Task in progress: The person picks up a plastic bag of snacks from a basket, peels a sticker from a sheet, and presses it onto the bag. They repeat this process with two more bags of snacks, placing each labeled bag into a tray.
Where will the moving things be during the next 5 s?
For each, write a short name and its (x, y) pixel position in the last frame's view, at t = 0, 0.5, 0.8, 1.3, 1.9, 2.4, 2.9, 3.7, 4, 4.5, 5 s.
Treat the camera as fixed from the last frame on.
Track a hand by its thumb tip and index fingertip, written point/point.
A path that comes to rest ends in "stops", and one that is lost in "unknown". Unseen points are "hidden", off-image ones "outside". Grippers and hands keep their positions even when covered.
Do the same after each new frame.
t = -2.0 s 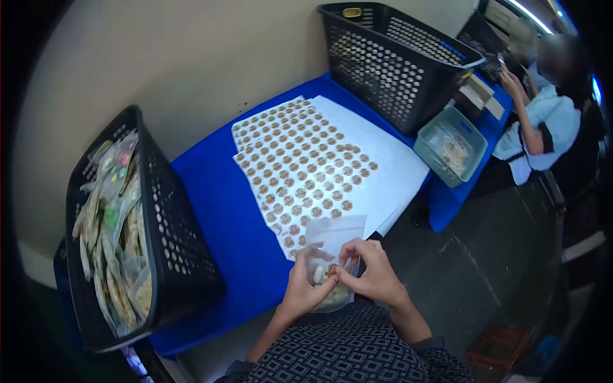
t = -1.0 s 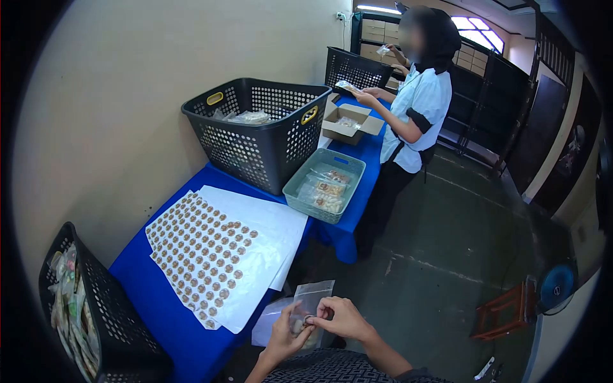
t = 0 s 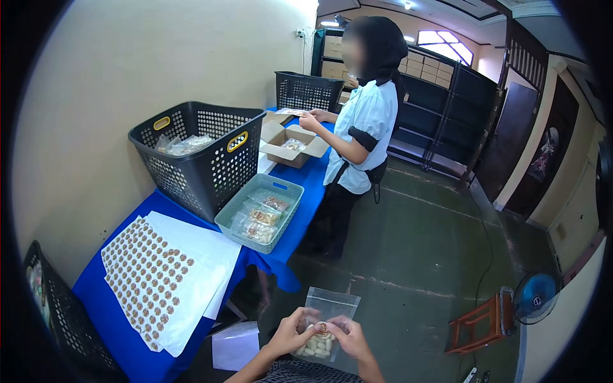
clear zip bag of white snacks: (325, 325) (307, 279) (282, 254) (265, 235) (239, 232) (240, 228) (244, 226) (245, 225) (245, 232) (255, 233) (263, 234)
left hand: (321, 329)/(316, 314) (305, 281)/(298, 269) (281, 245)/(273, 240) (258, 235)/(256, 225) (243, 232)/(230, 223) (236, 224)/(229, 218) (238, 222)/(237, 220) (244, 227)/(239, 222) (241, 226)/(239, 226) (249, 218)/(250, 223) (259, 219)/(261, 221)
right hand: (327, 325)/(325, 324) (308, 276)/(308, 278) (283, 254)/(284, 257) (266, 227)/(267, 234) (240, 226)/(243, 230) (243, 217)/(242, 225) (244, 226)/(248, 227) (247, 223)/(247, 225) (247, 228)/(247, 230) (257, 216)/(255, 218) (267, 217)/(267, 220)

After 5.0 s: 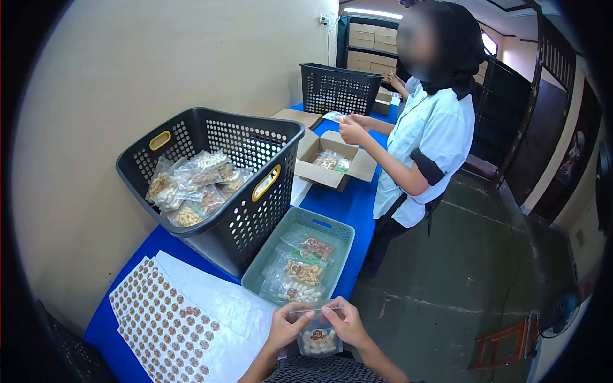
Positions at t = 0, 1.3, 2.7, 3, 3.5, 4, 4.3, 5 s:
clear zip bag of white snacks: (319, 331) (304, 319) (320, 325) (329, 325) (360, 329) (372, 320) (368, 314) (350, 300)
left hand: (312, 312)/(314, 310) (294, 315)/(298, 312) (319, 311)/(301, 298) (332, 320)/(321, 305) (360, 322)/(353, 321) (359, 322)/(356, 321) (371, 324)/(367, 318) (345, 309)/(339, 296)
right hand: (324, 310)/(323, 309) (312, 314)/(306, 309) (326, 317)/(317, 308) (336, 320)/(331, 315) (374, 325)/(372, 321) (394, 308)/(398, 310) (397, 289)/(393, 293) (351, 302)/(349, 300)

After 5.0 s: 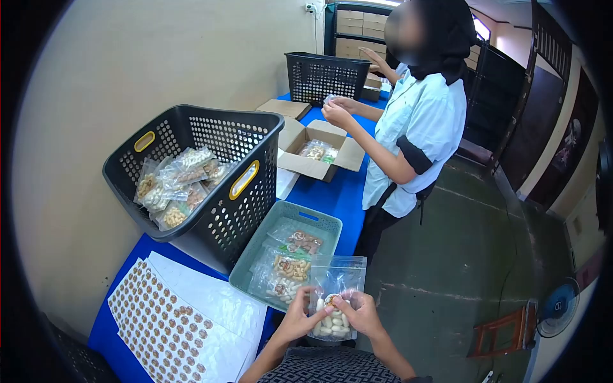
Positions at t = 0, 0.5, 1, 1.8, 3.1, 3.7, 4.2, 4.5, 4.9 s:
clear zip bag of white snacks: (336, 298) (307, 296) (315, 284) (294, 267) (283, 282) stops
left hand: (329, 308)/(323, 294) (303, 296)/(308, 284) (308, 293)/(303, 280) (281, 266)/(270, 266) outside unknown
right hand: (335, 301)/(334, 298) (308, 322)/(319, 296) (329, 262)/(326, 267) (308, 259)/(298, 250) (290, 366)/(267, 347) outside unknown

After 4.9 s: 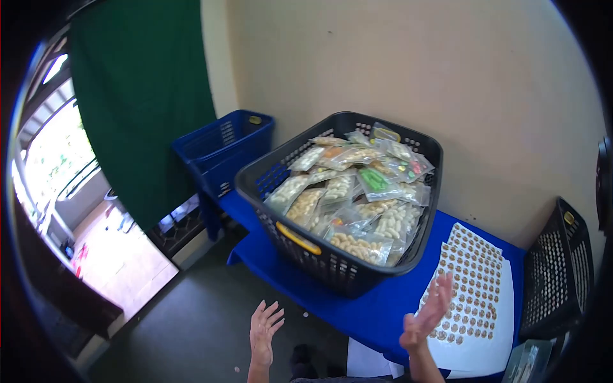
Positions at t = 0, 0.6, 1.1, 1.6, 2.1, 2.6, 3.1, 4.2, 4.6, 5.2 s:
clear zip bag of brown and colorful candies: (351, 220) (332, 218) (385, 176) (464, 302) (443, 312) (455, 309) (471, 301) (492, 343) outside hidden
round brown sticker: hidden hidden hidden hidden (468, 337) (464, 338) (460, 341) (488, 352) outside hidden
left hand: (259, 326)/(263, 303) (285, 263)/(296, 263) (315, 300)/(327, 297) (386, 303)/(406, 315) (436, 337)/(436, 321) (452, 334)/(450, 319) (461, 325)/(462, 311) (464, 368)/(486, 348) outside outside
right hand: (407, 314)/(442, 286) (371, 239)/(364, 232) (408, 224)/(410, 198) (466, 334)/(480, 317) (462, 348)/(468, 343) (464, 339)/(466, 338) (462, 343)/(461, 346) (488, 354)/(497, 358) outside unknown

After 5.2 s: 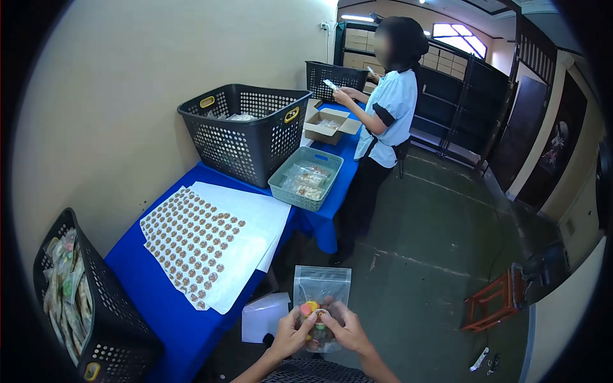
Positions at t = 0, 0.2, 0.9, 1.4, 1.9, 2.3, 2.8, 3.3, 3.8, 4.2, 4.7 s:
clear zip bag of brown and colorful candies: (320, 308) (328, 309) (313, 240) (296, 215) (277, 202) (271, 177) (296, 185) (296, 173) (286, 170) (292, 177) (300, 183)
round brown sticker: (321, 315) (327, 318) (315, 247) (293, 224) (276, 204) (288, 194) (301, 182) (298, 175) (295, 169) (296, 177) (301, 182)
left hand: (312, 314)/(314, 309) (315, 307)/(315, 303) (307, 233)/(309, 235) (291, 212)/(294, 213) (260, 200)/(269, 203) (275, 183)/(257, 180) (287, 182)/(288, 185) (296, 181)/(292, 185) (298, 173)/(286, 177) (296, 176)/(291, 180) (280, 177)/(283, 181)
right hand: (323, 316)/(322, 306) (330, 316)/(327, 307) (316, 236)/(315, 225) (298, 213)/(300, 212) (279, 194)/(278, 194) (275, 182)/(271, 179) (294, 180)/(288, 179) (299, 171)/(295, 174) (301, 168)/(292, 165) (295, 174)/(289, 179) (300, 178)/(296, 184)

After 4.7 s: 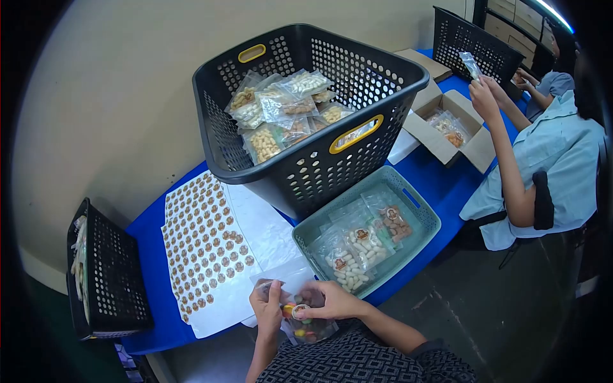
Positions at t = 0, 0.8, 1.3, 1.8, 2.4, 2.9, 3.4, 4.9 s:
clear zip bag of brown and colorful candies: (300, 308) (313, 292) (320, 261) (303, 263) (307, 254) (365, 239) (357, 239) hidden
round brown sticker: (301, 311) (317, 301) (321, 273) (304, 270) (312, 262) (367, 243) (359, 244) hidden
left hand: (273, 281)/(279, 286) (301, 265)/(303, 277) (309, 271)/(305, 262) (301, 272)/(291, 269) (302, 267)/(291, 260) (275, 282)/(260, 268) (242, 302)/(229, 292) (134, 366)/(130, 365)
right hand: (299, 308)/(300, 299) (308, 266)/(305, 270) (347, 229)/(327, 238) (305, 265)/(303, 261) (309, 267)/(309, 248) (367, 243)/(374, 235) (361, 241)/(375, 231) (73, 296)/(80, 292)

